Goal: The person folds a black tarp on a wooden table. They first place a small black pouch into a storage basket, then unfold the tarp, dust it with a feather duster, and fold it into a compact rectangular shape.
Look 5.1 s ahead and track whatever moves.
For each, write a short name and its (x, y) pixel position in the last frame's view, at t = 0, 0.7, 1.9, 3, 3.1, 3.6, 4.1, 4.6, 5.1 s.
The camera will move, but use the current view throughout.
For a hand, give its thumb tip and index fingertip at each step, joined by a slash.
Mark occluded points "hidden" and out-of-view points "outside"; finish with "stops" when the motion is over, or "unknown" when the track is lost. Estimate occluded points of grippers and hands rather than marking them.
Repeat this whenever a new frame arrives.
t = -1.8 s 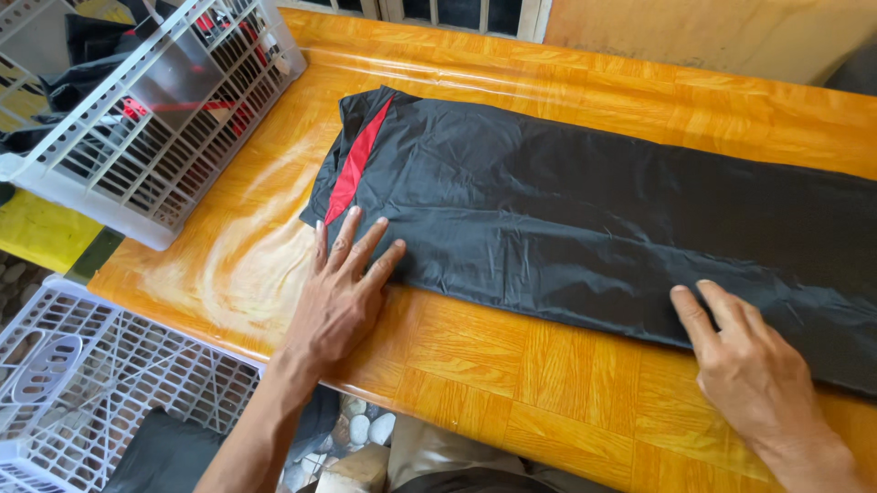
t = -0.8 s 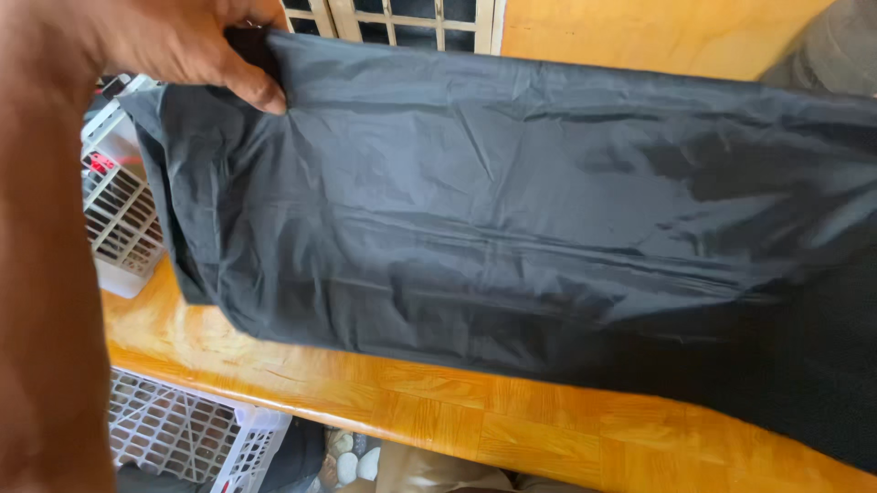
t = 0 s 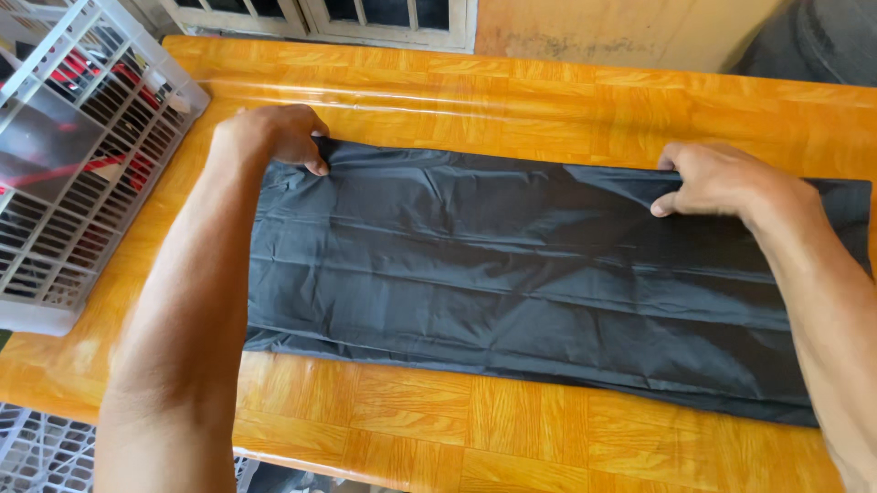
black tarp with red stripe: (548, 271) (494, 269) (497, 267) (506, 266) stops
left hand: (323, 182)/(328, 137) (370, 275)/(343, 229) (271, 143)/(257, 144) (289, 142)/(286, 139) (286, 135)/(282, 135) (293, 140)/(278, 132) (357, 176)/(307, 151) (345, 172)/(294, 156) (349, 178)/(309, 152)
right hand: (651, 220)/(658, 166) (439, 290)/(440, 233) (412, 302)/(401, 230) (413, 321)/(402, 229) stops

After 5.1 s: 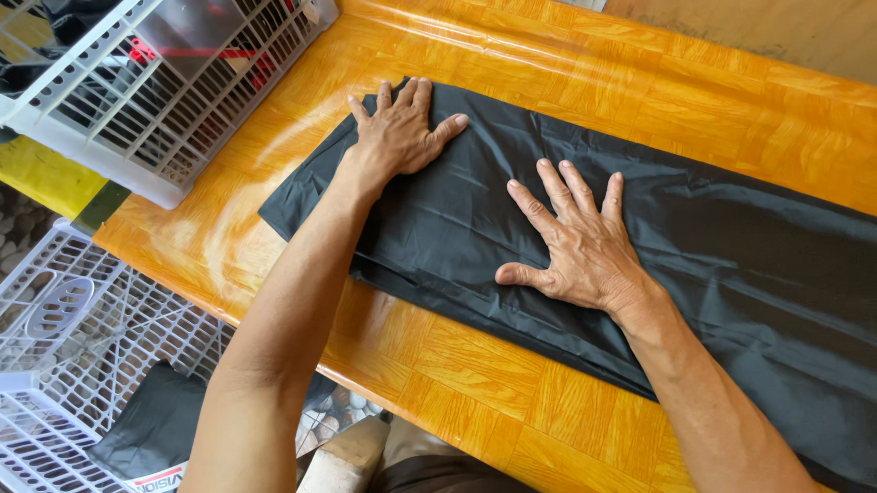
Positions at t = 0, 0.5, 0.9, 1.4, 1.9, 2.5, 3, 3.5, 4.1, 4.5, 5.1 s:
black tarp with red stripe: (610, 255) (610, 255) (610, 255) (610, 255) (610, 255) (610, 255) (593, 250) (588, 250) (596, 249) (597, 250) (597, 258)
left hand: (468, 124)/(429, 89) (452, 109)/(415, 69) (445, 135)/(418, 84) (473, 154)/(444, 95) (526, 219)/(515, 162) (448, 187)/(427, 150) (315, 227)/(307, 211) (313, 228)/(310, 205) (310, 218)/(300, 209) (314, 223)/(308, 197) (333, 243)/(316, 214)
right hand: (498, 285)/(512, 191) (499, 283)/(513, 190) (499, 287)/(514, 194) (500, 288)/(513, 193) (585, 353)/(608, 246) (672, 376)/(704, 279) (676, 378)/(708, 276) (573, 413)/(577, 301) (571, 412)/(576, 302) (572, 412)/(576, 304) (582, 396)/(573, 315)

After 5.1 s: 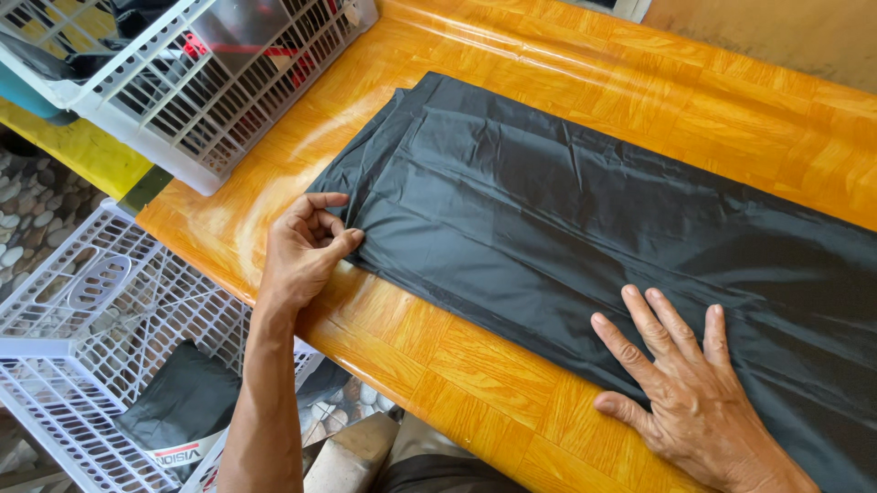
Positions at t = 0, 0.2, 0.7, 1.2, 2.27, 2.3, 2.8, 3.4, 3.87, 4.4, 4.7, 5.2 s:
left hand: (360, 237)/(346, 207) (362, 239)/(348, 209) (362, 242)/(345, 205) (569, 181)/(555, 117) (565, 169)/(513, 104) (567, 169)/(515, 105) (566, 167)/(504, 103) (563, 168)/(498, 100) (563, 167)/(497, 100) (543, 141)/(462, 94) (599, 208)/(572, 139) (617, 256)/(601, 179)
right hand: (599, 409)/(595, 326) (602, 405)/(597, 325) (577, 378)/(599, 286) (573, 379)/(591, 291) (629, 219)/(678, 173) (648, 224)/(700, 179) outside (847, 239)/outside (578, 198)/(635, 151) (616, 219)/(682, 168) (615, 220)/(681, 169) (656, 231)/(721, 185)

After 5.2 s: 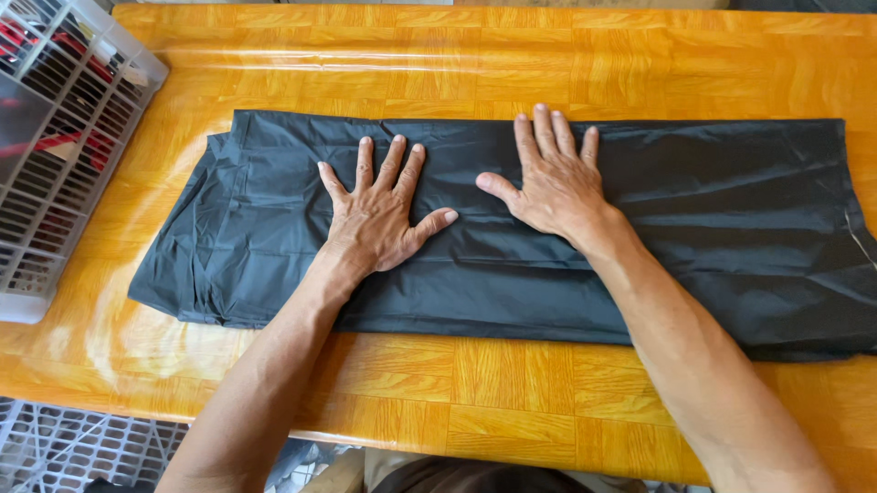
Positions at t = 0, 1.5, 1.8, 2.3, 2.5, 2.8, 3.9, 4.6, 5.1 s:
black tarp with red stripe: (514, 230) (514, 230) (514, 230) (514, 230) (514, 230) (514, 230) (514, 230) (470, 211) (463, 212)
left hand: (456, 220)/(421, 157) (409, 240)/(372, 195) (411, 249)/(373, 200) (426, 257)/(371, 198) (426, 257)/(372, 198) (428, 259)/(372, 199) (302, 246)/(254, 221) (131, 276)/(127, 273) (143, 294)/(131, 275)
right hand: (484, 184)/(524, 125) (541, 251)/(571, 186) (541, 249)/(572, 185) (501, 293)/(517, 217) (504, 295)/(522, 217) (508, 295)/(531, 216) (418, 279)/(403, 214) (412, 277)/(404, 212) (410, 278)/(403, 212)

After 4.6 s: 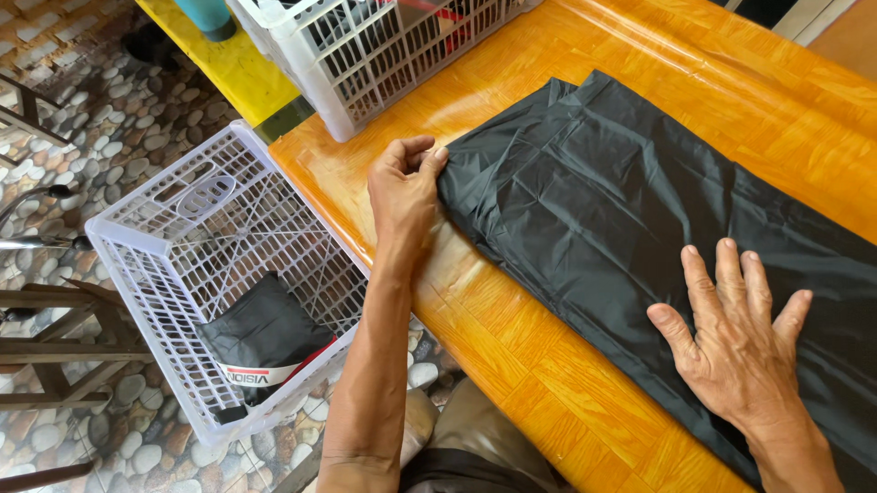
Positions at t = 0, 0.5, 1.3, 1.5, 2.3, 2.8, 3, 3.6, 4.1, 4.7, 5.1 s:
black tarp with red stripe: (699, 288) (699, 285) (710, 292) (708, 291) (751, 332) (784, 357) stops
left hand: (444, 157)/(438, 152) (446, 178)/(449, 158) (446, 169)/(457, 151) (443, 170)/(437, 146) (437, 176)/(408, 148) (695, 329)/(746, 273) (702, 338)/(727, 262) (698, 357)/(716, 267) (714, 363)/(724, 273) (758, 390)/(767, 284) (766, 390)/(768, 283)
right hand: (657, 323)/(690, 260) (656, 323)/(690, 259) (655, 324)/(688, 259) (628, 349)/(693, 260) (614, 348)/(692, 258) (616, 349)/(695, 260) (638, 363)/(727, 278) outside outside outside (767, 336)/(812, 302)

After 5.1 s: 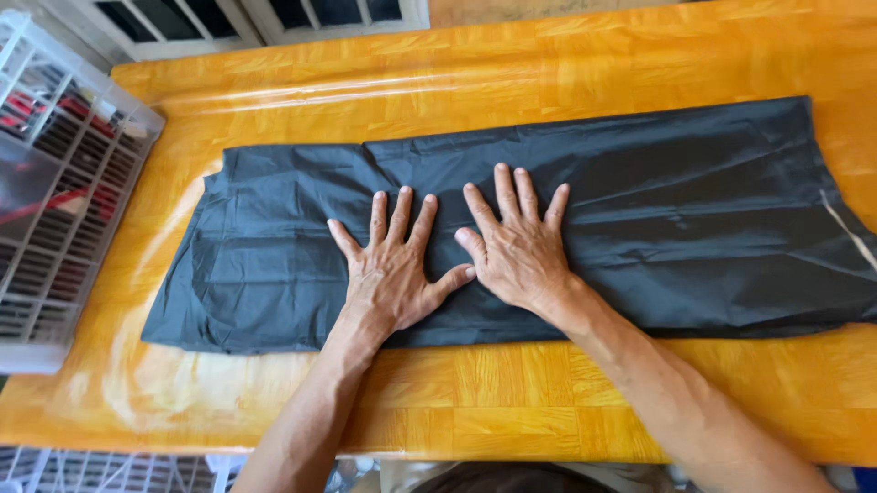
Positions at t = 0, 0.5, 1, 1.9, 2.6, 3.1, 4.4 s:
black tarp with red stripe: (507, 233) (507, 233) (507, 233) (507, 233) (507, 233) (489, 236) (500, 235)
left hand: (475, 279)/(432, 209) (481, 294)/(440, 217) (479, 356)/(456, 243) (452, 296)/(423, 235) (259, 267)/(231, 250) (165, 306)/(156, 297) (205, 195)/(202, 187)
right hand: (457, 242)/(468, 197) (465, 248)/(485, 194) (463, 247)/(486, 189) (453, 259)/(468, 201) (453, 260)/(471, 204) (452, 262)/(470, 203) (451, 270)/(470, 203)

